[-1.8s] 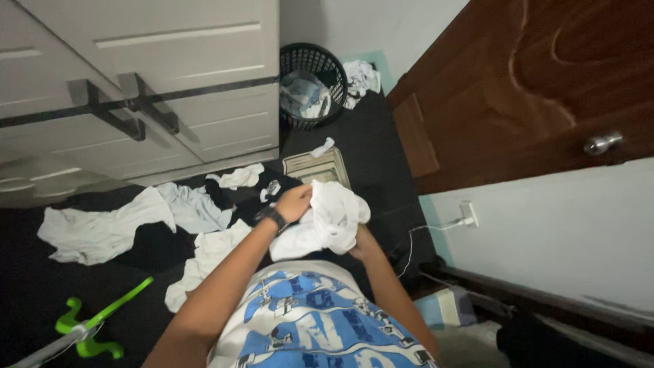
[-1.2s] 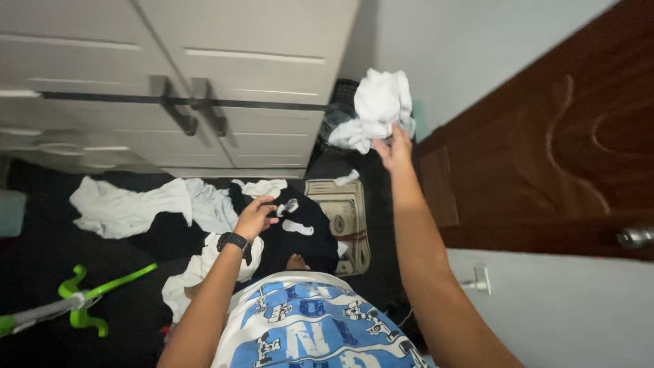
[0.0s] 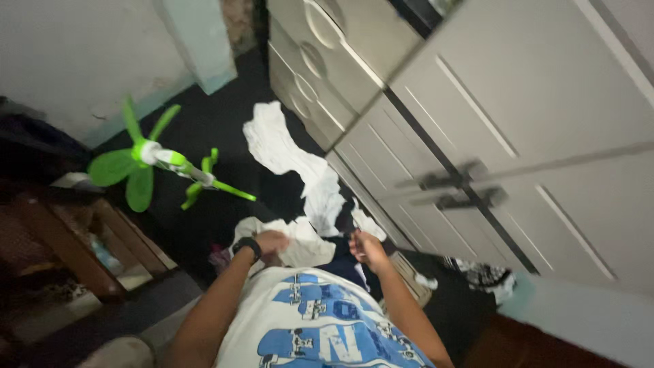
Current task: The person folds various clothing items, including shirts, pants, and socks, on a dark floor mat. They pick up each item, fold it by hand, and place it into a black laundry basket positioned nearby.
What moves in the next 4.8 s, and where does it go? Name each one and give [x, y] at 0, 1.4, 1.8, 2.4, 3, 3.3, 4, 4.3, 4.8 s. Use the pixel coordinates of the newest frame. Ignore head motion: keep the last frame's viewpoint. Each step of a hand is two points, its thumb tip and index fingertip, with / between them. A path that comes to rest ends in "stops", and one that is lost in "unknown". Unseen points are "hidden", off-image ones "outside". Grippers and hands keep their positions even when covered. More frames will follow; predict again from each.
white shorts: [276, 143] [276, 143] [277, 141] [272, 154] [314, 168] [328, 175] [301, 150] [332, 174] [395, 190]
left hand: [288, 233]/[286, 237] [221, 144]/[231, 143] [229, 145]/[235, 145] [265, 167]/[263, 149] [266, 152]/[267, 144] [269, 126]/[269, 126] [354, 133]/[355, 150] [379, 166]/[388, 173] [388, 145]/[397, 120]
right hand: [356, 226]/[350, 233] [268, 148]/[267, 151] [255, 142]/[256, 143] [277, 168]/[277, 164] [364, 140]/[363, 142] [374, 176]/[376, 163] [398, 180]/[404, 170] [390, 194]/[391, 187] [430, 192]/[446, 185]

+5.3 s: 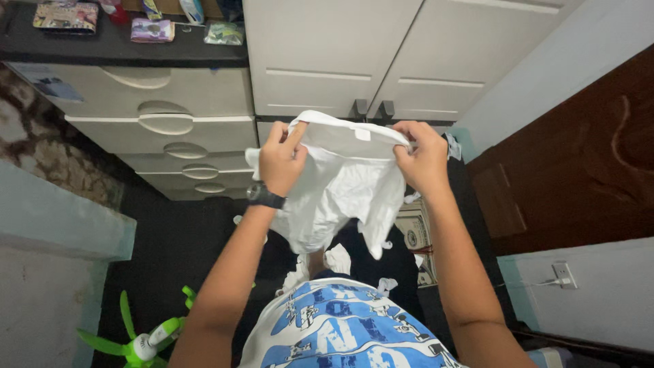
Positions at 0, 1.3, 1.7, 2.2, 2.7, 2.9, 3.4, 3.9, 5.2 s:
white shorts: [337, 184] [373, 221] [428, 205] [459, 226] [469, 141] [461, 124] [433, 149] stops
left hand: [300, 146]/[306, 119] [360, 259]/[363, 230] [442, 185]/[442, 173] [473, 198]/[463, 176] [431, 194]/[410, 180] [417, 189]/[395, 182] [345, 225]/[337, 217] [269, 270]/[277, 253] [219, 260]/[225, 252]
right hand: [397, 145]/[396, 127] [433, 195]/[422, 179] [501, 217]/[486, 211] [496, 231]/[483, 231] [507, 145]/[501, 141] [505, 123]/[496, 125] [441, 176]/[422, 183] [357, 205]/[343, 216] [253, 234]/[255, 231]

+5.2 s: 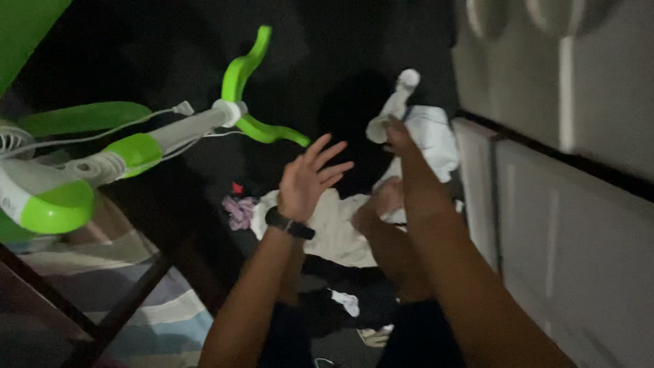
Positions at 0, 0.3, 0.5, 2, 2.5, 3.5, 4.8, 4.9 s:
white sock: [393, 105] [395, 110] [395, 109] hidden hidden outside hidden hidden
left hand: [299, 160]/[328, 139] [303, 154]/[330, 137] [313, 158]/[336, 144] unknown

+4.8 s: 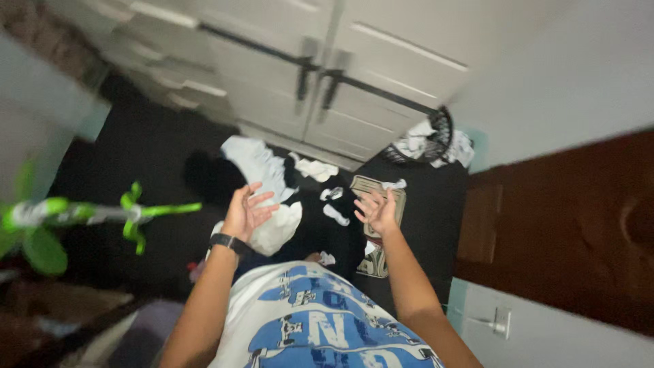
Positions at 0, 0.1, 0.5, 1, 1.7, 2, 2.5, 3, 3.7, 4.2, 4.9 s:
black shirt: [213, 179] [213, 179] [213, 179] [213, 179] [222, 180] [212, 178] [191, 163] [165, 134] [169, 5] [226, 52] [335, 176]
left hand: [245, 188]/[262, 186] [222, 189]/[239, 186] [161, 195]/[180, 191] [146, 205]/[167, 199] [191, 192]/[204, 191] [206, 202]/[208, 201] [190, 171]/[182, 156] [145, 118]/[139, 108] outside outside [342, 154]/[353, 139]
right hand: [390, 187]/[368, 187] [367, 187]/[350, 190] [288, 166]/[278, 177] [229, 164]/[231, 171] [229, 196]/[232, 195] [228, 193]/[233, 191] [202, 170]/[197, 160] [184, 125]/[191, 118] [360, 36]/[356, 28] [331, 17]/[321, 0] [342, 202]/[340, 198]

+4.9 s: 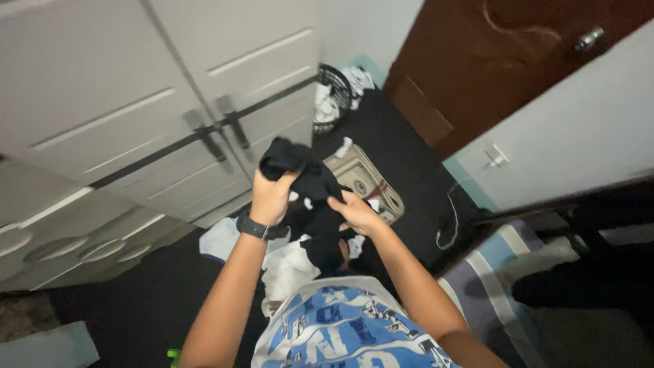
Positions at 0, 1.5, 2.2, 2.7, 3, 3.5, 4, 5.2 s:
black shirt: [307, 189] [328, 80] stops
pale jersey with blue collar: [223, 239] [223, 239] [223, 239] [223, 239] [237, 240] [239, 240] [287, 280] [193, 272]
left hand: [298, 172]/[294, 155] [234, 259]/[229, 253] [216, 317]/[218, 307] [239, 288]/[240, 282] [252, 269]/[248, 265] [261, 271]/[258, 269] [250, 269]/[258, 266] [69, 349]/[48, 365]
right hand: [329, 200]/[325, 199] [336, 75]/[334, 82] [278, 219]/[276, 225] [228, 251]/[229, 251] [235, 247]/[236, 245] [260, 244]/[261, 241] [282, 290]/[276, 281] [196, 255]/[192, 233]

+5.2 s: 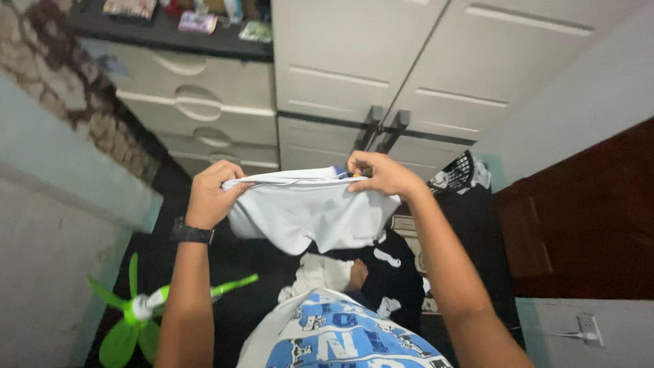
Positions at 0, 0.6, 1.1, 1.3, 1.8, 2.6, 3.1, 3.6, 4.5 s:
pale jersey with blue collar: [307, 210] [315, 163] [367, 160] [371, 168] [436, 236] [484, 152] [472, 160] [472, 160] hidden
left hand: [255, 186]/[237, 186] [246, 152]/[225, 148] [249, 127]/[250, 130] [304, 109]/[308, 114] [480, 218]/[484, 213] [412, 205]/[408, 200] [402, 189]/[401, 188] [408, 198]/[408, 204] [396, 273]/[399, 274]
right hand: [348, 191]/[356, 176] [436, 120]/[423, 108] [532, 114]/[521, 103] [514, 151]/[509, 134] [475, 227]/[472, 216] [526, 138]/[542, 127] [483, 201]/[466, 203] [449, 289]/[442, 287] [396, 300]/[400, 302]

